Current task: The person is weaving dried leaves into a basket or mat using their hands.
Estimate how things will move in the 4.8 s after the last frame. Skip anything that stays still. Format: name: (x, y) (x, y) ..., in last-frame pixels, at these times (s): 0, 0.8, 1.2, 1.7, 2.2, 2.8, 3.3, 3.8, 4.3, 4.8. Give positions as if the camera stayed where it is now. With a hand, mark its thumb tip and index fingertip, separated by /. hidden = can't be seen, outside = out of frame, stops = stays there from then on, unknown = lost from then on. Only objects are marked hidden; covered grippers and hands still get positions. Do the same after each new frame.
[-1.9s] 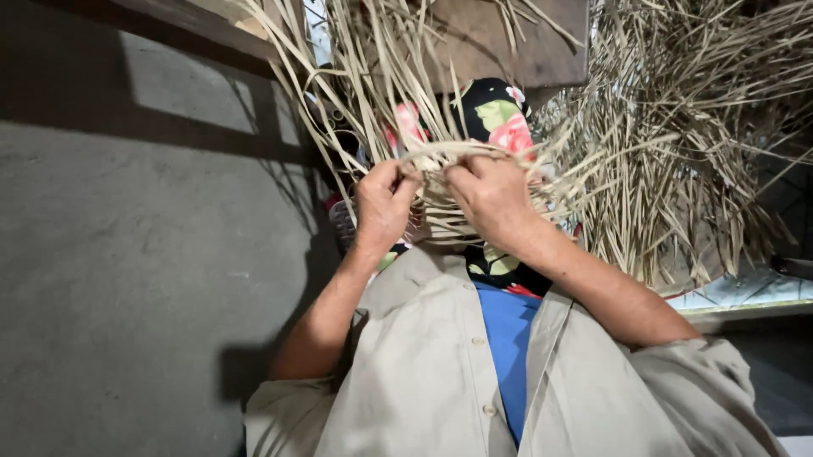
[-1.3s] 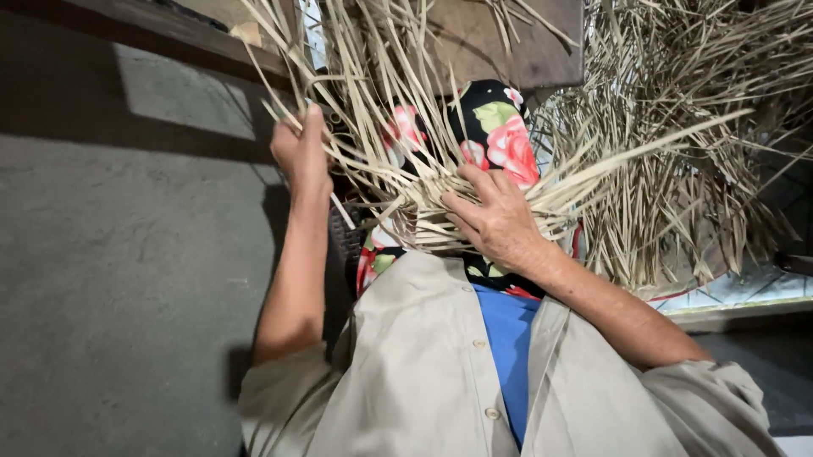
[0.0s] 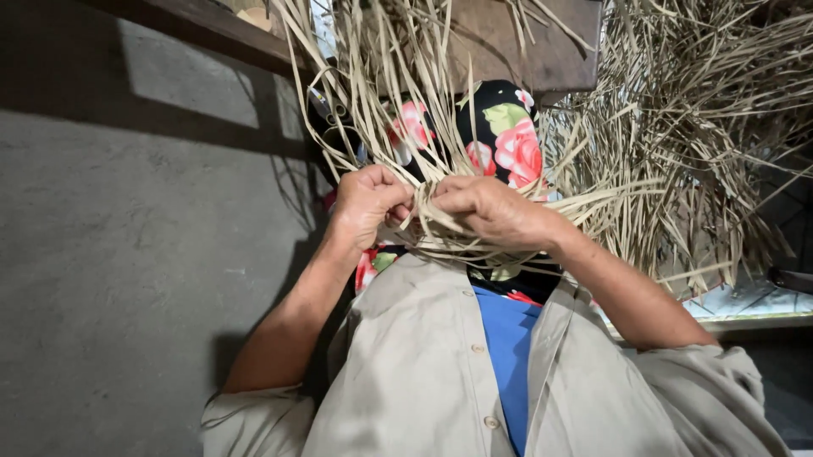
partly woven dried-leaf basket: (438, 213) (443, 213) (461, 210) (453, 210) (461, 220) (492, 211) (496, 196) (494, 192) (494, 196) (505, 201)
long dried leaf strip: hidden hidden hidden hidden hidden hidden hidden outside outside (642, 89)
left hand: (413, 192)/(404, 193) (419, 195)/(420, 192) (419, 197)/(417, 197) (400, 204)/(394, 209) (341, 101)/(286, 78) (484, 185)/(469, 173) (481, 176)/(468, 167) (481, 173)/(467, 162) (481, 175)/(467, 164) (488, 184)/(472, 142)
right hand: (453, 217)/(436, 227) (450, 224)/(446, 216) (593, 141)/(617, 129) (438, 264)/(469, 169) (494, 230)/(466, 211) (490, 222)/(485, 160) (617, 4)/outside (620, 20)/(608, 17) (632, 34)/(635, 33) outside

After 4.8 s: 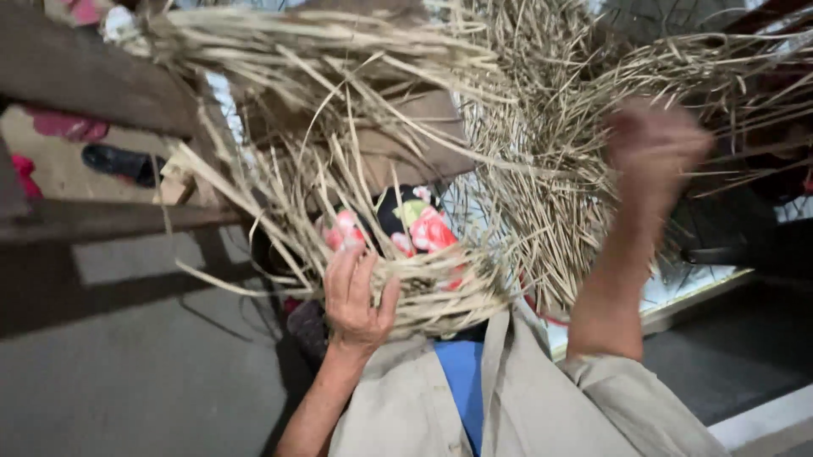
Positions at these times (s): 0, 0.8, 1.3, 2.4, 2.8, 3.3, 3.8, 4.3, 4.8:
partly woven dried-leaf basket: (413, 289) (396, 313) (396, 313) (396, 313) (396, 313) (397, 297) (396, 298) (398, 311) (389, 288)
long dried leaf strip: (502, 164) (317, 305) (395, 268) (382, 255) (379, 251) (392, 232) (402, 236) stops
left hand: (397, 278)/(375, 252) (96, 381)/(130, 385) (408, 341)/(435, 305) (235, 184)/(247, 201) (379, 273)/(379, 258) (351, 285)/(350, 289) (362, 279)/(358, 279) (357, 300)/(358, 302) (349, 291)/(352, 293)
right hand: (642, 120)/(645, 111) (456, 271)/(443, 267) (489, 310)/(484, 322) (571, 348)/(554, 339) (397, 273)/(396, 270) (429, 203)/(438, 201) (406, 277)/(406, 246) (429, 347)/(428, 279) (442, 274)/(417, 259)

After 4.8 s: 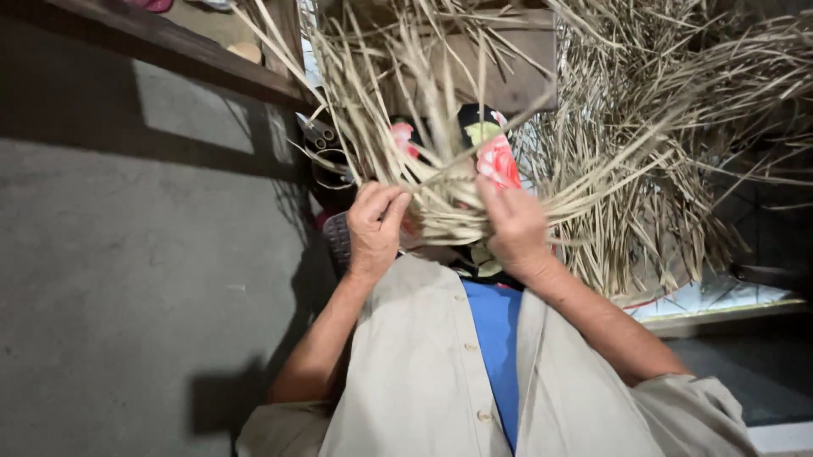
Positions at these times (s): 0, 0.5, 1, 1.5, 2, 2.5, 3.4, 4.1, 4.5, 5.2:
partly woven dried-leaf basket: (445, 203) (451, 235) (441, 233) (438, 229) (442, 231) (439, 230) (445, 231) stops
left hand: (405, 193)/(407, 196) (413, 208)/(415, 210) (402, 209)/(400, 212) (405, 199)/(403, 198) (407, 202)/(410, 205) (410, 200)/(412, 202) (409, 210)/(408, 207) (410, 201)/(413, 206) (409, 198)/(412, 204) (412, 193)/(413, 211)
right hand: (499, 205)/(478, 181) (435, 204)/(431, 198) (408, 201)/(404, 199) (410, 192)/(404, 187) (411, 219)/(416, 213) (431, 225)/(444, 224) (416, 191)/(418, 188) (420, 208)/(420, 197) (435, 217)/(432, 212) (435, 197)/(441, 191)

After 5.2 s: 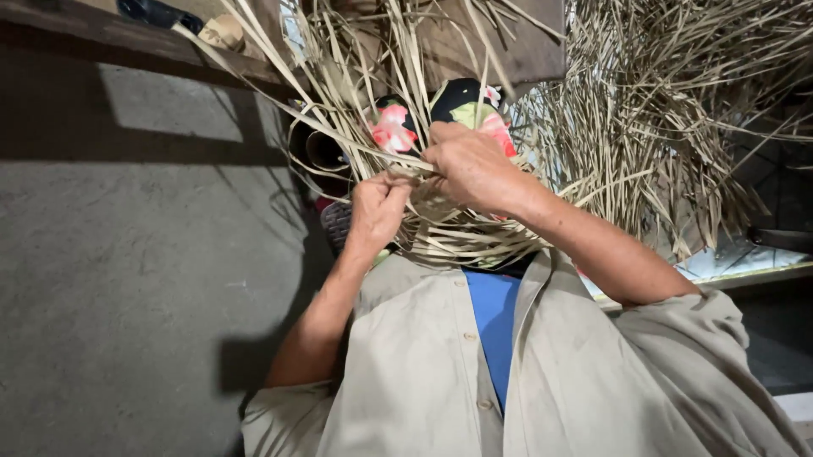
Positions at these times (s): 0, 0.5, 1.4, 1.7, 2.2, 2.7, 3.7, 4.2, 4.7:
partly woven dried-leaf basket: (447, 218) (435, 214) (432, 208) (430, 205) (448, 214) (461, 201) (465, 195) (455, 208) (447, 220)
long dried leaf strip: hidden hidden hidden hidden (535, 1) outside outside (755, 87) (524, 182)
left hand: (408, 183)/(410, 202) (412, 194)/(413, 196) (301, 109)/(302, 113) (342, 152)/(330, 155) (418, 178)/(399, 197) (423, 170)/(396, 201) (427, 167)/(405, 187) (393, 173)/(385, 171) (450, 237)/(442, 216)
right hand: (433, 186)/(439, 180) (434, 227)/(434, 188) (440, 229)/(456, 230) (439, 225)/(453, 226) (457, 206)/(483, 200) (556, 52)/(554, 49) (541, 51)/(540, 37) outside (450, 223)/(452, 222)

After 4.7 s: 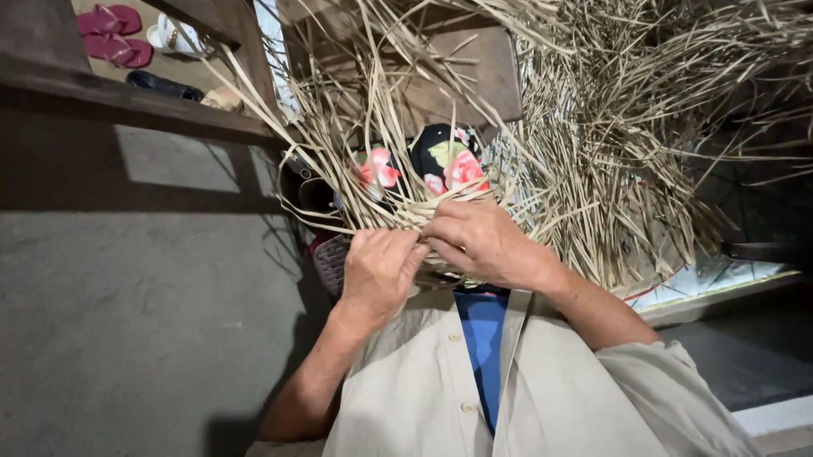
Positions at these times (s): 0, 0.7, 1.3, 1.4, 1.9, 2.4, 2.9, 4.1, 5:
long dried leaf strip: (476, 190) (352, 232) (370, 220) (368, 209) (391, 200) (409, 193) (411, 196) hidden hidden
left hand: (427, 251)/(419, 236) (218, 287)/(201, 322) (414, 207)/(422, 211) (363, 162)/(371, 198) (303, 100)/(306, 104) (314, 91)/(242, 69) (418, 205)/(409, 205) (383, 222)/(382, 226) (380, 228)/(381, 231)
right hand: (427, 240)/(428, 240) (499, 176)/(488, 180) (418, 264)/(426, 260) (432, 277)/(440, 273) (519, 299)/(514, 299) (539, 260)/(529, 257) (421, 202)/(426, 204) (410, 229)/(401, 226) (384, 212)/(381, 210)

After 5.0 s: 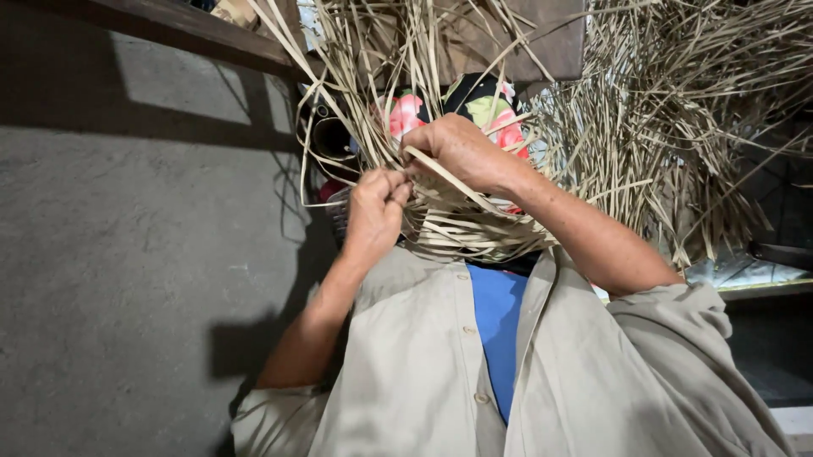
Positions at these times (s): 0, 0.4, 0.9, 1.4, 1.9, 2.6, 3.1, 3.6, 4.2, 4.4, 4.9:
left hand: (405, 188)/(406, 192) (411, 179)/(415, 184) (414, 183)/(407, 192) (420, 181)/(415, 189) (313, 91)/(319, 108) (409, 168)/(405, 187) (416, 187)/(417, 195) (415, 180)/(417, 188) (420, 169)/(416, 178) (378, 131)/(379, 140) (395, 190)/(392, 210)
right hand: (413, 172)/(410, 169) (432, 191)/(418, 193) (453, 101)/(473, 114) (493, 226)/(491, 224) (458, 233)/(462, 232) (434, 189)/(437, 187) (419, 213)/(427, 203) (390, 182)/(389, 177) (421, 244)/(425, 171) (465, 229)/(479, 216) (486, 174)/(482, 181)

